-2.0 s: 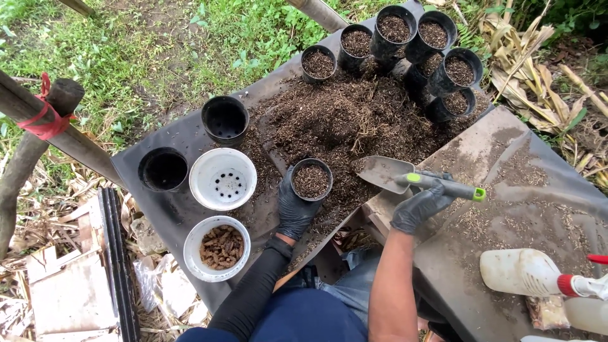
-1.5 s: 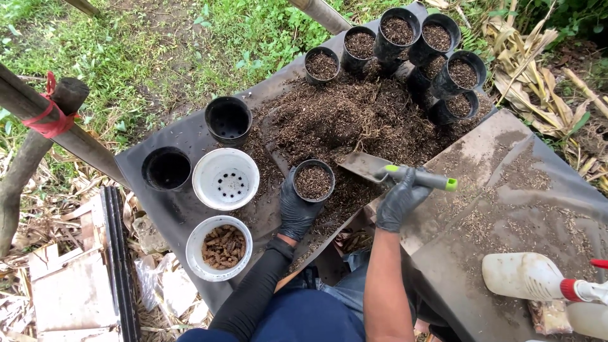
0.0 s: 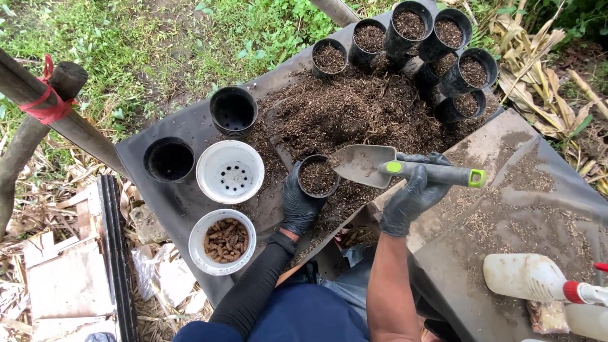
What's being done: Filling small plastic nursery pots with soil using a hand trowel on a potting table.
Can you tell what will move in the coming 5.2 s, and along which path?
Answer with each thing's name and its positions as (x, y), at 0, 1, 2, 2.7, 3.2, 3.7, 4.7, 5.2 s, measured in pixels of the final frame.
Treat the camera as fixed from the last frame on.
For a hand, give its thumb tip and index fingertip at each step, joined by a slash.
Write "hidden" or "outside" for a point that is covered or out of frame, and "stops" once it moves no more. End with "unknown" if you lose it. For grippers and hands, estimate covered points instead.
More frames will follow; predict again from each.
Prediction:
hand trowel with grey and green handle: (404, 169) (436, 170) (417, 173) (395, 168) (406, 179) (394, 181) (442, 170) (426, 178)
right hand: (422, 164)/(437, 160) (420, 162)/(437, 157) (401, 166)/(411, 159) (390, 154)/(395, 156) (411, 169)/(416, 169) (390, 167)/(397, 167) (433, 153)/(451, 152) (414, 167)/(429, 164)

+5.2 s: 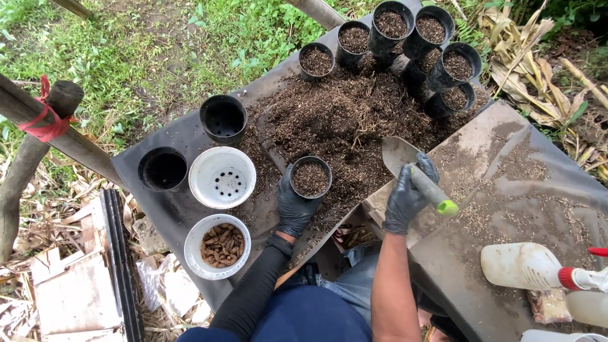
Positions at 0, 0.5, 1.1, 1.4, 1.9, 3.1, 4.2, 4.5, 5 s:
hand trowel with grey and green handle: (416, 173) (416, 175) (404, 165) (388, 168) (391, 164) (387, 172) (388, 171) (383, 163) (410, 163)
small black nursery pot with soil: (311, 178) (309, 179) (298, 178) (294, 178) (297, 177) (302, 179) stops
left hand: (323, 192)/(293, 167) (321, 192)/(294, 169) (315, 186)/(286, 168) (313, 184)/(281, 169) (314, 188)/(281, 169) (316, 188)/(295, 169) stops
right hand: (404, 162)/(418, 159) (408, 165)/(415, 164) (411, 154)/(409, 163) (385, 156)/(385, 166) (399, 148)/(392, 159) (389, 163)/(394, 166) (390, 161)/(398, 164) (383, 151)/(393, 153) (401, 153)/(410, 157)

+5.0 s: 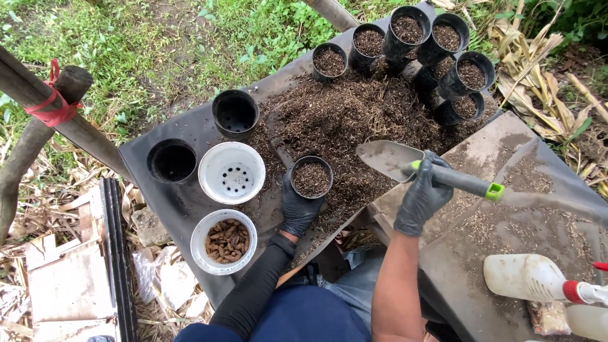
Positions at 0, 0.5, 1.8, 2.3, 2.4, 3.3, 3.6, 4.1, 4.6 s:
hand trowel with grey and green handle: (423, 168) (390, 167) (388, 172) (386, 167) (383, 173) (386, 196) stops
right hand: (414, 158)/(423, 162) (392, 153)/(395, 156) (390, 163)/(398, 166) (381, 159)/(390, 162) (376, 165)/(384, 168) (378, 184)/(386, 186) (381, 187)/(391, 185) (374, 188)/(383, 191) (373, 189)/(378, 190)

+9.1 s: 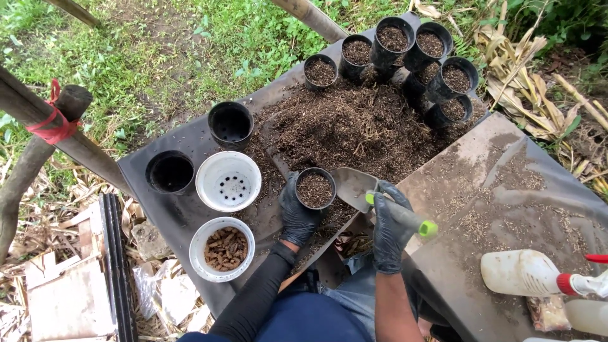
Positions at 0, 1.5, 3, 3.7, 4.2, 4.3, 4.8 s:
hand trowel with grey and green handle: (380, 201) (384, 196) (384, 199) (382, 201) (359, 231) (349, 227) (319, 220)
right hand: (371, 193)/(379, 189) (375, 190)/(391, 190) (379, 194)/(395, 193) (377, 199)/(395, 195) (353, 249)/(350, 235) (336, 238)/(338, 232) (303, 231)/(300, 218)

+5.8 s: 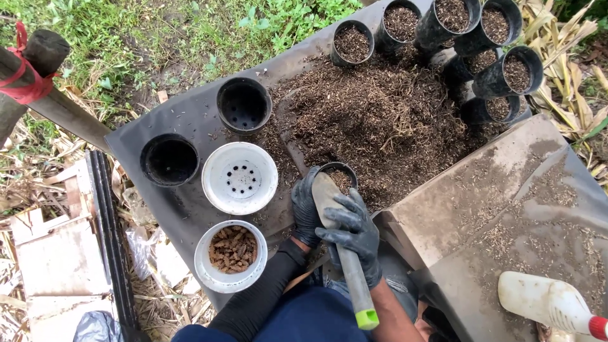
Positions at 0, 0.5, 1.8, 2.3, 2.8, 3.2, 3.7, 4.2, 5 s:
hand trowel with grey and green handle: (342, 245) (352, 238) (375, 230) (378, 219) (395, 212) (406, 206) (418, 213) (421, 198) (398, 178)
left hand: (331, 189)/(316, 170) (345, 201)/(316, 172) (342, 197)/(324, 174) (343, 197)/(323, 175) (345, 199)/(321, 172) (346, 199)/(324, 174) (344, 200)/(326, 182) (345, 199)/(327, 183) (350, 199)/(321, 174)
right hand: (322, 235)/(316, 233) (326, 233)/(324, 231) (366, 222)/(360, 215) (371, 217)/(361, 209) (387, 205)/(379, 213) (394, 196)/(391, 206) (390, 196)/(388, 199) (425, 179)/(415, 167) (383, 160)/(393, 166)

